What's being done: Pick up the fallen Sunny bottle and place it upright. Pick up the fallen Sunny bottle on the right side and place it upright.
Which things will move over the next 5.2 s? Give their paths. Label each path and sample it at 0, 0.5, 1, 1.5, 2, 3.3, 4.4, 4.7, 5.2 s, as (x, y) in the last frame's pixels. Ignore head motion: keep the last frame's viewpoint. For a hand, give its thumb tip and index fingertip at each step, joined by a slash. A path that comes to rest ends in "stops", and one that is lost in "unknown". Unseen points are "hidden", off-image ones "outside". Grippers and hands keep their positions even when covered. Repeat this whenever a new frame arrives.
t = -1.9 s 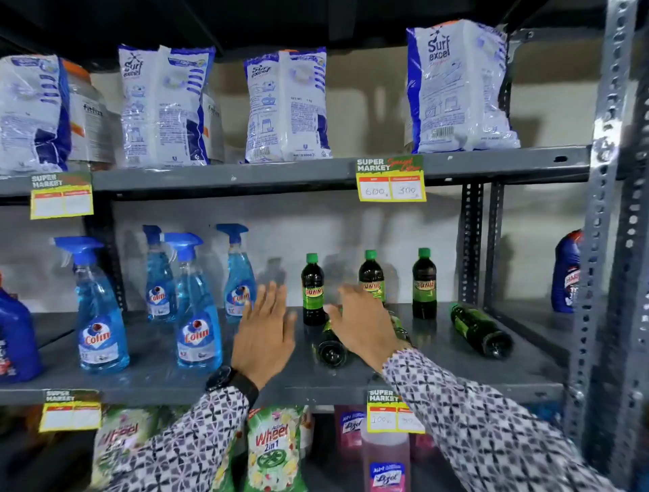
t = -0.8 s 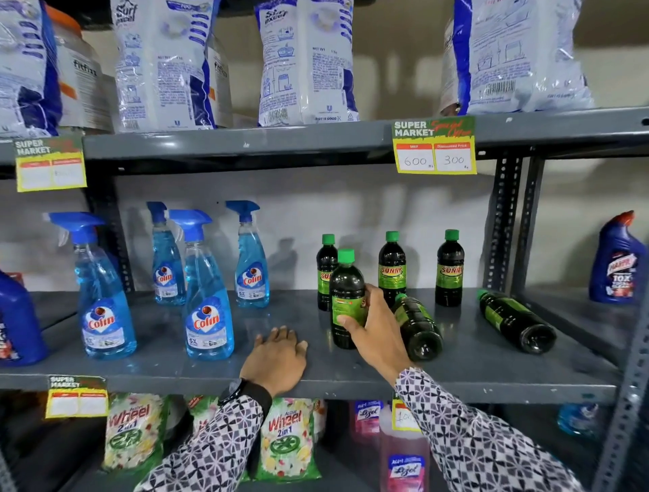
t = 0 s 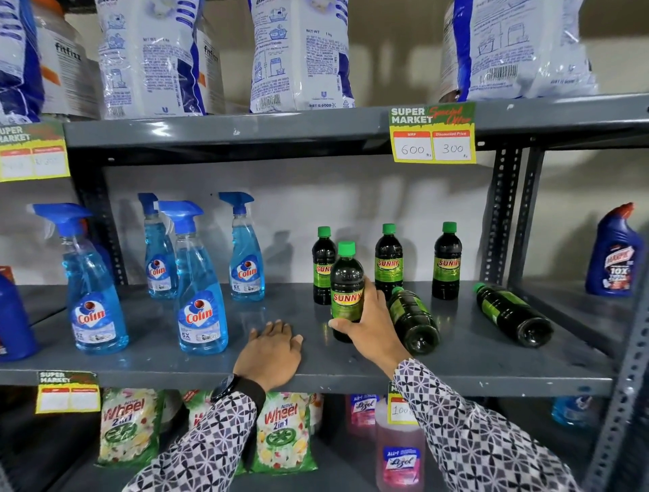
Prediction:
dark Sunny bottle with green cap: (347, 294) (345, 294) (340, 315) stops
dark Sunny bottle with green cap: (413, 321) (413, 321) (413, 321) (413, 321) (405, 322) (421, 289) (434, 313) stops
left hand: (295, 337)/(287, 323) (296, 335)/(286, 322) (295, 338)/(287, 331) (296, 338)/(287, 335) (306, 339)/(305, 334) (304, 340)/(303, 332) (307, 337)/(304, 324) stops
right hand: (330, 323)/(357, 275) (330, 329)/(353, 293) (327, 361)/(347, 314) (333, 352)/(351, 304) (391, 308)/(410, 314) (416, 310)/(425, 277) (432, 355)/(435, 319) (433, 345)/(435, 313) (484, 304)/(508, 308)

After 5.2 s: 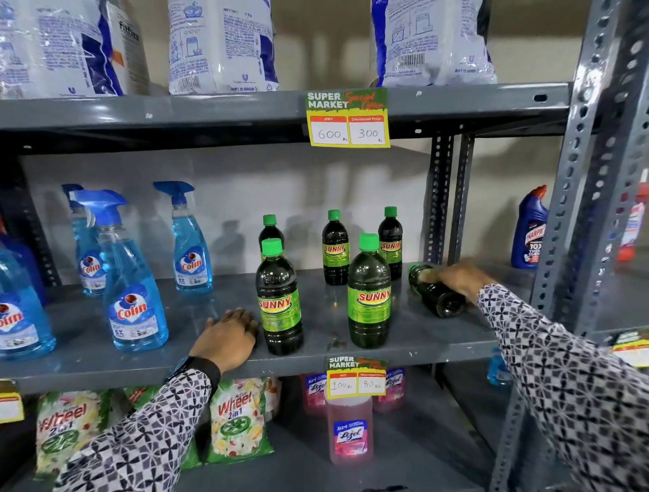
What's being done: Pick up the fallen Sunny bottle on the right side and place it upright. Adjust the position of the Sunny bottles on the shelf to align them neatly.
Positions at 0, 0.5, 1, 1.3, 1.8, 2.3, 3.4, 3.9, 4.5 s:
dark Sunny bottle with green cap: (278, 299) (278, 299) (278, 299) (278, 299) (278, 299) (278, 299) (278, 299) (270, 299) (264, 301)
dark Sunny bottle with green cap: (436, 290) (423, 254) (431, 265) (432, 265) (432, 265) (432, 267) (445, 287) stops
left hand: (253, 324)/(251, 311) (252, 324)/(253, 314) (250, 326)/(251, 320) (251, 326)/(251, 320) (251, 325)/(252, 321) (250, 326)/(253, 319) (245, 321)/(246, 295) (257, 337)/(255, 299) (245, 329)/(244, 302)
right hand: (417, 281)/(440, 284) (403, 267)/(421, 259) (411, 285)/(442, 267) (425, 279)/(440, 257) (419, 285)/(440, 254) (416, 292)/(434, 269) (331, 339)/(326, 312) (277, 340)/(287, 300) (344, 327)/(343, 302)

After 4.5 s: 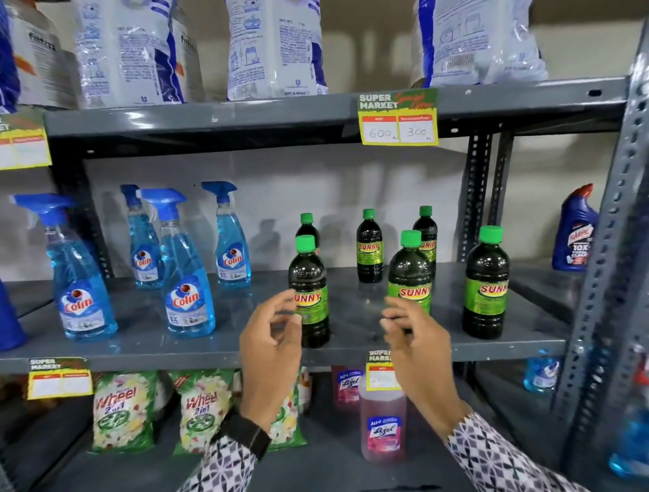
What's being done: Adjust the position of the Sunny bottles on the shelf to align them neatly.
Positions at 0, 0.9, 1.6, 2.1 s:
dark Sunny bottle with green cap: (410, 286) (395, 290) stops
left hand: (296, 317)/(295, 292) (389, 326)/(375, 284) (485, 311)/(476, 279) (478, 318)/(460, 281)
right hand: (388, 321)/(387, 296) (401, 325)/(414, 285) (492, 318)/(498, 286) (492, 321)/(500, 288)

